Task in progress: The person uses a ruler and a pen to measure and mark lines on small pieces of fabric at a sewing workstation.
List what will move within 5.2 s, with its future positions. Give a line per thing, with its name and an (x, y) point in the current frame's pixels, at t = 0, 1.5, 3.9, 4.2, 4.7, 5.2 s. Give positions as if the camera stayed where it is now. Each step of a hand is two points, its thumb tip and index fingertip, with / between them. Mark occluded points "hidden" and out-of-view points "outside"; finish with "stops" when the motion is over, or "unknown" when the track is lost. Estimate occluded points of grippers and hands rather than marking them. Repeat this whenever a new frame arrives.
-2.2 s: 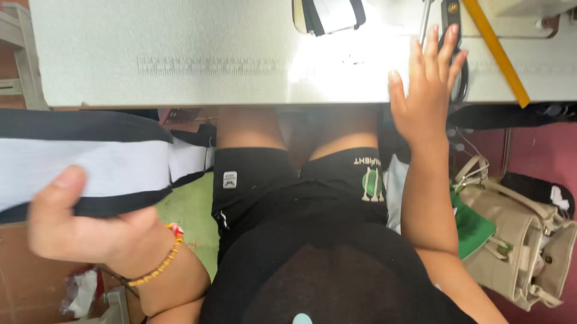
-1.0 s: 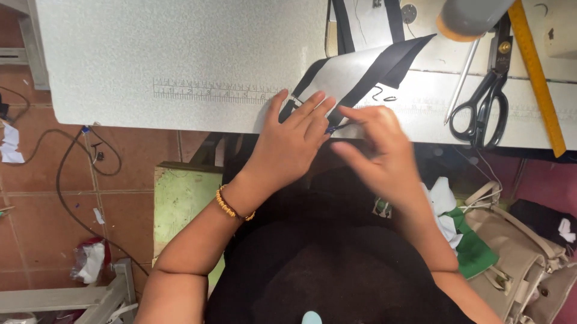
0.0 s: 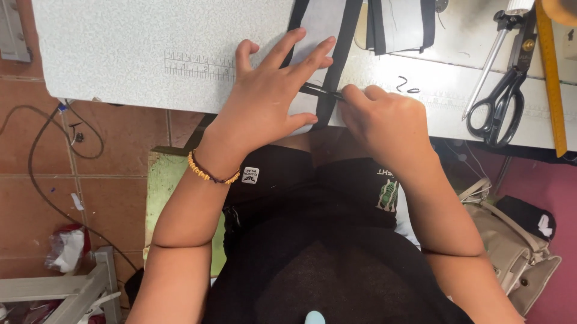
black and white fabric piece: (323, 27) (308, 7) outside stops
black and white fabric piece: hidden hidden hidden hidden (360, 161) (382, 147)
black and white fabric strip: hidden hidden hidden hidden (285, 52) (312, 100)
blue thread snips: (332, 94) (319, 182) (400, 95) (370, 58) hidden hidden
left hand: (315, 122)/(331, 42) (331, 73)/(316, 12) (226, 85)/(241, 86) (239, 110)/(254, 110) (324, 92)/(318, 38) (382, 144)/(393, 90)
right hand: (354, 100)/(362, 112) (329, 186)/(314, 169) (395, 100)/(402, 70) (374, 61)/(372, 34) (392, 126)/(362, 117) (429, 150)/(422, 144)

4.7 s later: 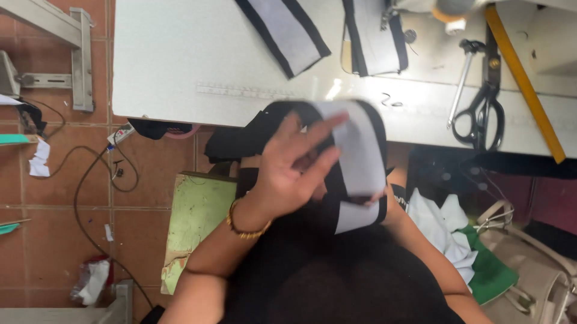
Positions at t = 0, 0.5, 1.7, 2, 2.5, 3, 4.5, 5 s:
black and white fabric piece: (359, 214) (383, 208) (438, 232) (481, 216) (384, 154) (355, 140) (332, 134) (327, 138)
black and white fabric strip: (311, 126) (326, 162) (328, 170) hidden hidden hidden hidden hidden
blue thread snips: hidden hidden (497, 245) (538, 237) (441, 170) (431, 154) (444, 123) (444, 123)
yellow ruler: (525, 83) (525, 83) (525, 83) (525, 83) (525, 83) (525, 83) (550, 148) (555, 154)
left hand: (338, 159)/(339, 120) (382, 204)/(393, 161) (434, 233)/(437, 170) (380, 256)/(367, 246) (374, 196)/(383, 115) (329, 126)/(342, 125) (359, 176)/(352, 145) (357, 171)/(375, 138)
right hand: (389, 187)/(363, 175) (421, 213)/(415, 206) (449, 246)/(479, 224) (486, 227)/(518, 226) (397, 183)/(429, 177) (422, 152)/(426, 160) (535, 166)/(543, 160) (504, 171)/(508, 165)

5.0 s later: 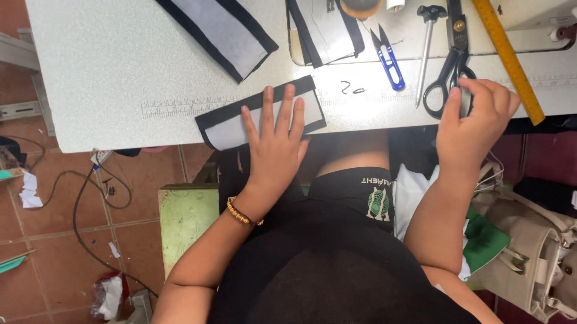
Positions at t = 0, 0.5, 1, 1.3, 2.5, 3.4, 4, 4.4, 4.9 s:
black and white fabric piece: (261, 114) (261, 103) (262, 105) (262, 105) (236, 126) (242, 124) stops
yellow ruler: (505, 50) (499, 45) (340, 112) (275, 121) (485, 44) stops
large black tailor scissors: (455, 61) (455, 61) (455, 61) (455, 61) (453, 66) (318, 159) (322, 150) (315, 146) (314, 140)
left hand: (308, 138)/(302, 98) (312, 136)/(305, 95) (279, 130)/(270, 134) (285, 124)/(296, 103) (253, 132)/(271, 98) (302, 138)/(279, 90) stops
right hand: (458, 89)/(460, 80) (507, 76)/(520, 63) (371, 130)/(375, 118) (306, 132)/(303, 118) (445, 105)/(459, 87) (335, 200)/(337, 209) (331, 195)/(349, 209) (325, 186)/(343, 201) (321, 177)/(340, 197)

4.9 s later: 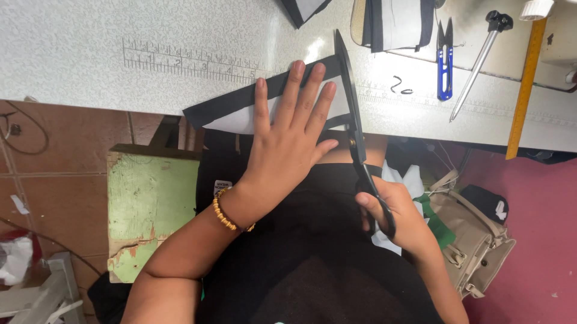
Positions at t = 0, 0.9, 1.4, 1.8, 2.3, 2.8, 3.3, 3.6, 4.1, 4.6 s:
black and white fabric piece: (272, 103) (295, 99) (246, 64) (310, 85) (317, 90) (301, 83) stops
yellow ruler: (527, 81) (527, 81) (527, 81) (527, 81) (516, 80) (484, 158) (324, 110) stops
large black tailor scissors: (359, 148) (521, 74) stops
silver pen with black topper: (477, 65) (477, 65) (477, 65) (476, 69) (528, 146) (541, 184) (399, 118) (391, 125) (381, 121) (380, 122)
left hand: (338, 141)/(337, 79) (298, 143)/(338, 140) (314, 122)/(313, 79) (347, 125)/(356, 123) (354, 140)/(361, 125) (329, 140)/(329, 155) (326, 127)/(344, 112) (325, 122)/(330, 115) (317, 122)/(320, 112) (284, 119)/(285, 117)
right hand: (358, 192)/(365, 212) (490, 99)/(515, 97) (426, 133)/(425, 133) (475, 73)/(483, 76) (516, 137)/(524, 145) (509, 187)/(514, 179) (387, 125)/(390, 114) (370, 132)/(379, 114) (361, 131)/(372, 117) (360, 131)/(366, 118)

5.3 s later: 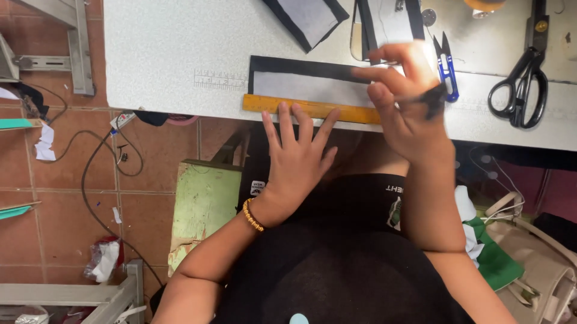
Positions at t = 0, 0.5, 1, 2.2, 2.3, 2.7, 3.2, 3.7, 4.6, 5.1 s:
yellow ruler: (338, 112) (335, 112) (338, 112) (380, 114) (382, 114) (388, 114) (392, 113) (390, 114) (381, 114) (378, 114)
silver pen with black topper: (410, 90) (293, 68) (312, 78) (438, 130) (441, 129) (443, 126) (401, 131) (401, 131) (388, 128) (390, 128)
left hand: (336, 146)/(339, 108) (331, 146)/(328, 111) (329, 145)/(332, 110) (325, 122)/(324, 104) (326, 122)/(325, 104) (326, 122)/(322, 103) (325, 120)/(322, 104) (324, 121)/(321, 105) (350, 154)/(329, 112) (341, 148)/(334, 109)
right hand: (378, 84)/(355, 71) (265, 67)/(267, 88) (283, 76)/(290, 95) (399, 124)/(408, 125) (402, 122)/(412, 124) (402, 121)/(417, 124) (363, 127)/(376, 124) (366, 121)/(378, 125) (366, 123)/(371, 123) (364, 120)/(370, 124)

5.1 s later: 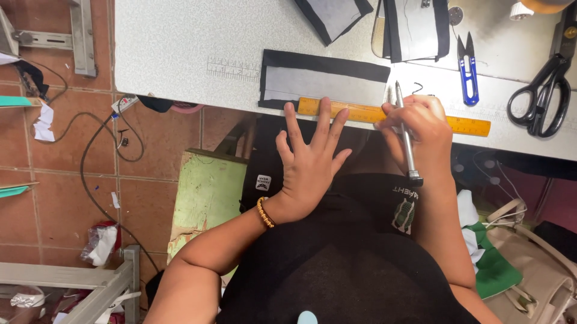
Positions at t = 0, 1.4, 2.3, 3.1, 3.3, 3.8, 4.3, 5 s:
black and white fabric piece: (332, 13) (332, 13) (332, 13) (332, 13) (332, 13) (332, 13) outside (327, 91)
black and white fabric piece: (325, 85) (325, 85) (309, 121) outside outside outside outside outside
yellow ruler: (394, 117) (391, 117) (557, 139) outside outside outside outside (574, 80)
silver pen with black topper: (406, 132) (339, 64) outside (446, 71) (447, 70) (448, 65) (553, 108) outside
left hand: (351, 148)/(348, 109) (345, 148)/(344, 107) (264, 127)/(307, 111) (389, 19)/outside (397, 11)/outside outside outside (339, 136)/(332, 112)
right hand: (378, 122)/(384, 127) (300, 66)/(323, 83) outside (437, 51)/(456, 47) (446, 48)/(458, 42) (442, 46)/(462, 28) outside/(565, 54) (573, 111)/outside

